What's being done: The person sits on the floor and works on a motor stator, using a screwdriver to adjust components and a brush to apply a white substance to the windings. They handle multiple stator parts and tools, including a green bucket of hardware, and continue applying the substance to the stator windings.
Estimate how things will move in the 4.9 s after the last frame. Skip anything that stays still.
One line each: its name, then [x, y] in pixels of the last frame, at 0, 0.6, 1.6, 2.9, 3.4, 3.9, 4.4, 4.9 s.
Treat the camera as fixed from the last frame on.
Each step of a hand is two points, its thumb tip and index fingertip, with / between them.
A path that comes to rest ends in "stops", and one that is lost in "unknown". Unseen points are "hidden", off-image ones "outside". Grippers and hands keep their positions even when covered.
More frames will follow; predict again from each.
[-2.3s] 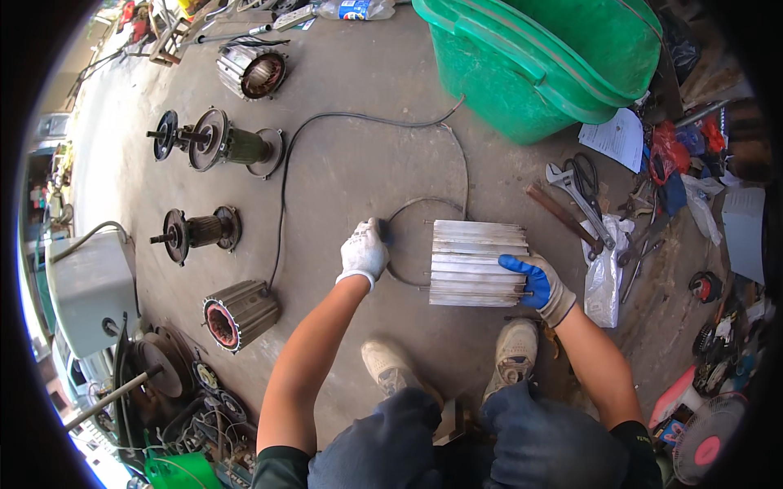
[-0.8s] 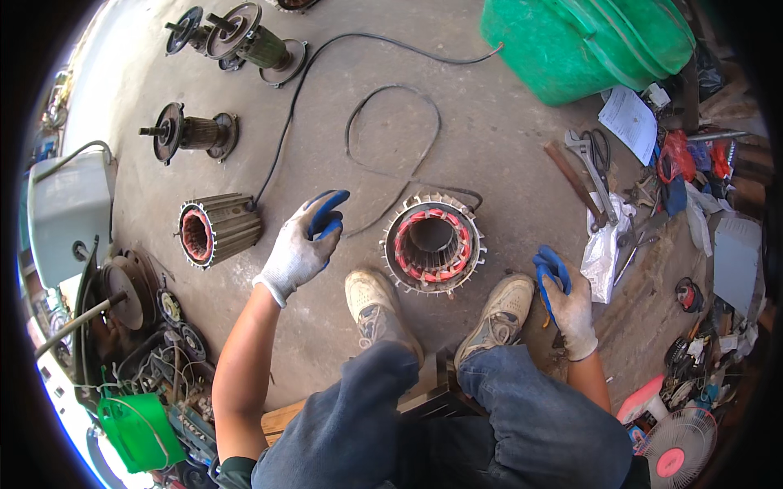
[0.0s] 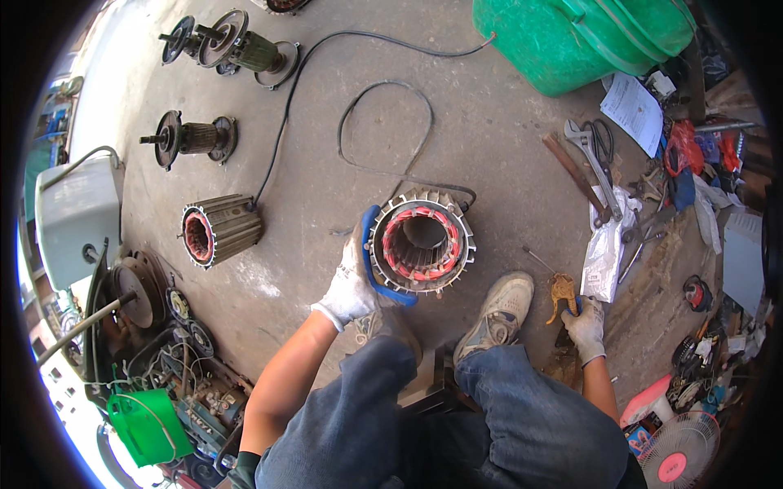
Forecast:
silver finned motor stator with cable: [422, 242] [459, 244] [419, 212] [376, 165] [374, 165] [372, 164] [377, 164] [403, 173]
orange air blow gun: [562, 291] [576, 318] [571, 291] [476, 269] [490, 239] [484, 273] [498, 239] [506, 249]
left hand: [414, 305]/[375, 212] [450, 300]/[414, 212] [422, 262]/[374, 194] [326, 139]/[363, 148] [325, 140]/[358, 152] [322, 140]/[357, 153] [333, 130]/[307, 111] [403, 169]/[418, 135]
right hand: [568, 313]/[579, 298] [582, 351]/[571, 332] [554, 323]/[552, 303] [462, 283]/[458, 292] [471, 256]/[471, 264] [470, 286]/[471, 293] [474, 262]/[474, 273] [481, 273]/[479, 282]

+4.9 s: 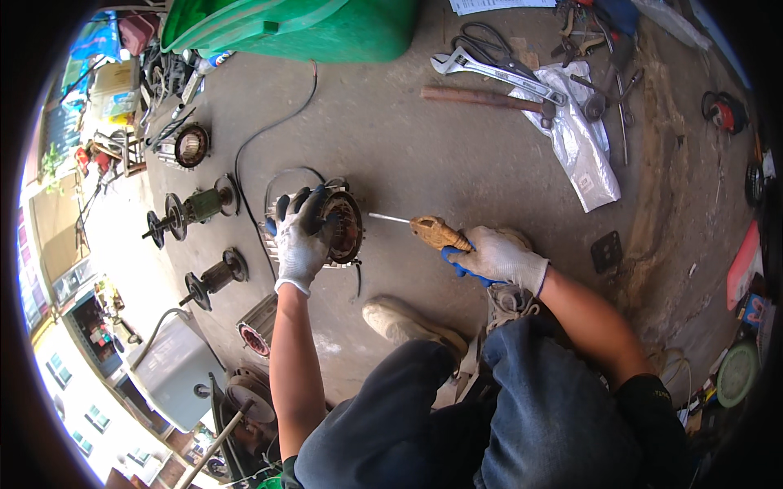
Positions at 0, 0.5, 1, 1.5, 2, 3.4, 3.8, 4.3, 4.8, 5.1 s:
silver finned motor stator with cable: [330, 225] [284, 241] [288, 241] [313, 242] [317, 239] [327, 242] [344, 231] [339, 207] [325, 236] [325, 236]
orange air blow gun: [437, 233] [465, 184] [391, 279] [419, 231] [311, 190] [243, 243] [257, 253] [302, 321] [391, 297] [358, 298]
left hand: [330, 222]/[320, 190] [257, 236]/[255, 212] [263, 234]/[258, 210] [303, 242]/[289, 222] [374, 254]/[364, 224] [388, 246]/[378, 215] [385, 200]/[384, 175] [409, 196]/[404, 177] [373, 332]/[364, 327] [414, 369]/[415, 370]
right hand: [444, 261]/[458, 265] [464, 219]/[479, 216] [400, 299]/[416, 286] [419, 248]/[439, 240] [322, 208]/[349, 190] [257, 249]/[266, 224] [275, 248]/[283, 221] [310, 318]/[314, 291] [419, 297]/[422, 265] [384, 303]/[390, 274]

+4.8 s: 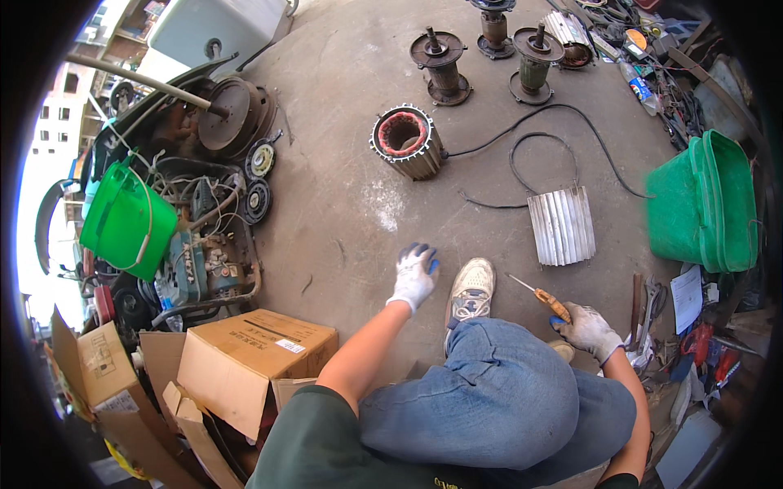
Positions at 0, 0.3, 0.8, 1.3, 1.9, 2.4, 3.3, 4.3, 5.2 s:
orange air blow gun: [551, 303] [530, 270] [446, 232] [626, 340] [626, 375] [624, 398] stops
green plastic bucket of hardware: [702, 204] [702, 204] [702, 204] [702, 204] [702, 204] [711, 204] [691, 198] [700, 192] [711, 186]
left hand: [439, 268]/[436, 254] [371, 306]/[363, 305] [393, 297]/[376, 290] [386, 276]/[379, 272] [420, 249]/[415, 243] [587, 155]/[581, 136] [654, 135]/[651, 121] [660, 132]/[659, 124] [672, 127]/[667, 120]
right hand: [553, 323]/[563, 313] [530, 293]/[543, 287] [458, 253]/[466, 237] [619, 362]/[615, 351] [599, 403]/[604, 406] [707, 243]/[721, 238] [664, 266]/[670, 266] [663, 251]/[673, 252] [690, 236]/[693, 238]

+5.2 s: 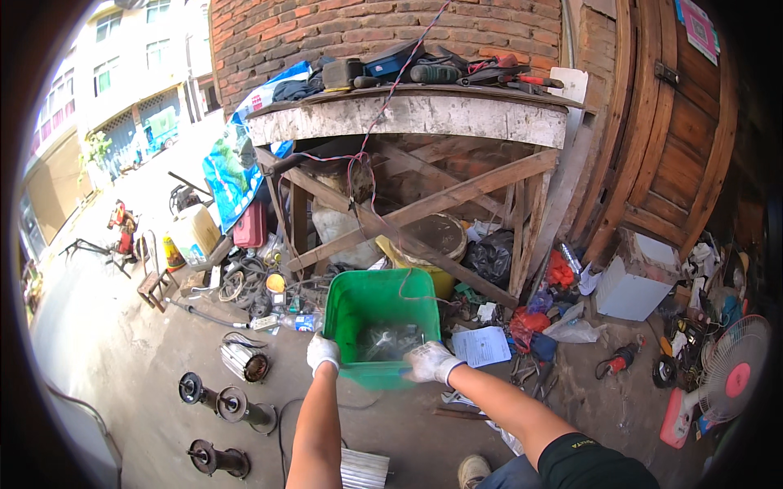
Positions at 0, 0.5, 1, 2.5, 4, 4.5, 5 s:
ball-peen hammer with dark handle: hidden hidden hidden hidden [653, 317] [500, 448] [494, 455]
screwdriver with worn gray-yellow handle: [366, 82] [366, 83] hidden [351, 341] [358, 334] [373, 455] [443, 435]
left hand: [328, 339]/[324, 337] [334, 349]/[327, 344] [335, 351]/[328, 346] [341, 335]/[336, 330] [350, 326]/[345, 316] [362, 458]/[359, 444] [456, 452]/[458, 449]
right hand: [404, 378]/[413, 366] [353, 79]/[371, 75] [348, 78]/[352, 76] [533, 84]/[543, 93] [645, 290]/[642, 286] [496, 464]/[503, 462] [495, 467]/[507, 458]

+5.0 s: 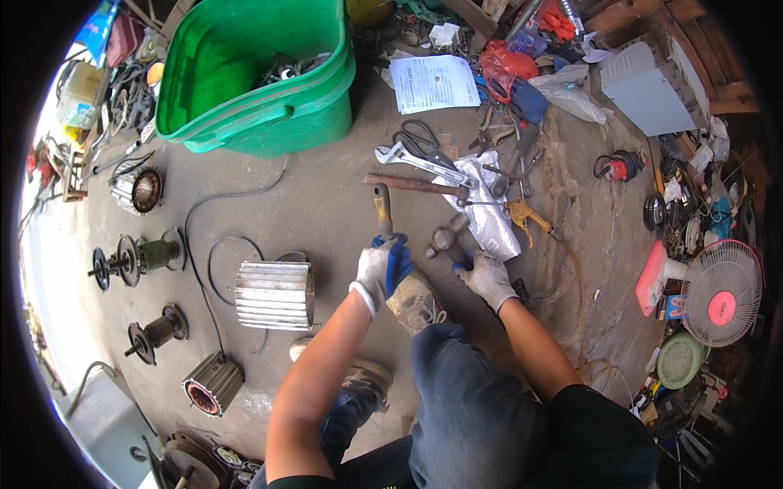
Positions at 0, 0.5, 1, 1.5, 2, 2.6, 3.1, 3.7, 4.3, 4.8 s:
green plastic bucket of hardware: [259, 76] [259, 76] [261, 103] [276, 108] [285, 113] [284, 115] [285, 115] [288, 119] [302, 115] [304, 112]
ball-peen hammer with dark handle: [455, 249] [471, 269] stops
screwdriver with worn gray-yellow handle: [383, 218] [473, 242] [477, 223] stops
left hand: [402, 246]/[406, 240] [326, 144]/[307, 98] [311, 206]/[304, 184] [325, 219]/[319, 190] [335, 234]/[329, 198] [335, 233]/[329, 200] [334, 230]/[328, 200] [337, 234]/[332, 199] [338, 228]/[332, 197] [343, 224]/[336, 193]
right hand: [457, 267]/[471, 253] [481, 266]/[490, 249] [473, 199]/[470, 180] [358, 124]/[343, 93] [234, 36]/[232, 30] outside [360, 22]/[343, 9] [258, 117]/[254, 74] [271, 117]/[274, 108] [263, 158]/[258, 129]

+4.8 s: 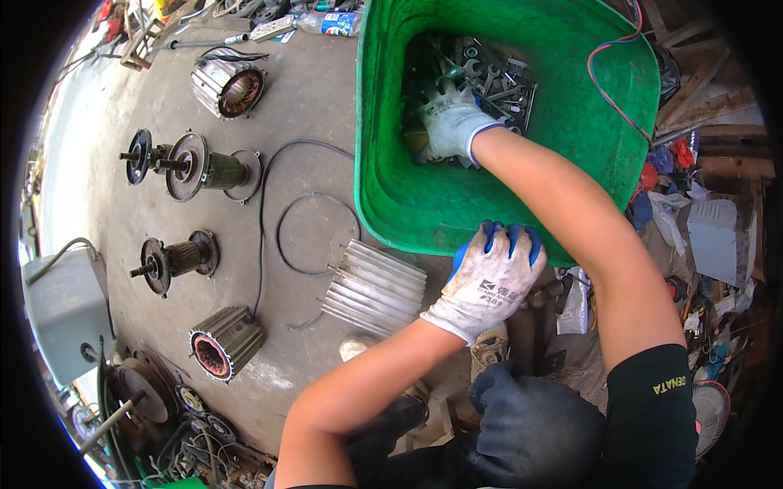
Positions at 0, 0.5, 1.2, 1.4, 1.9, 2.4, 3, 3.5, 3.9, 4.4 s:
green plastic bucket of hardware: [504, 126] [510, 119] [511, 106] [487, 96] [473, 67] stops
dark metal wrench: hidden hidden hidden [513, 79] [610, 283] [623, 357] [625, 386] [635, 376] [636, 375] [608, 335]
left hand: [518, 268]/[529, 237] [524, 263]/[536, 233] [545, 218]/[552, 200] [551, 157]/[556, 137] [320, 282]/[341, 235] [269, 341]/[273, 298] [274, 333]/[271, 300] [287, 344]/[286, 316] [283, 328]/[275, 300] [259, 361]/[240, 325]
right hand: [425, 138]/[429, 104] [446, 143]/[440, 127] [489, 117]/[485, 108] [507, 46]/[513, 35] [620, 312]/[615, 293] [616, 400]/[618, 392] [622, 387]/[624, 393] [631, 377]/[630, 384] [637, 374]/[635, 378] [611, 346]/[608, 342]

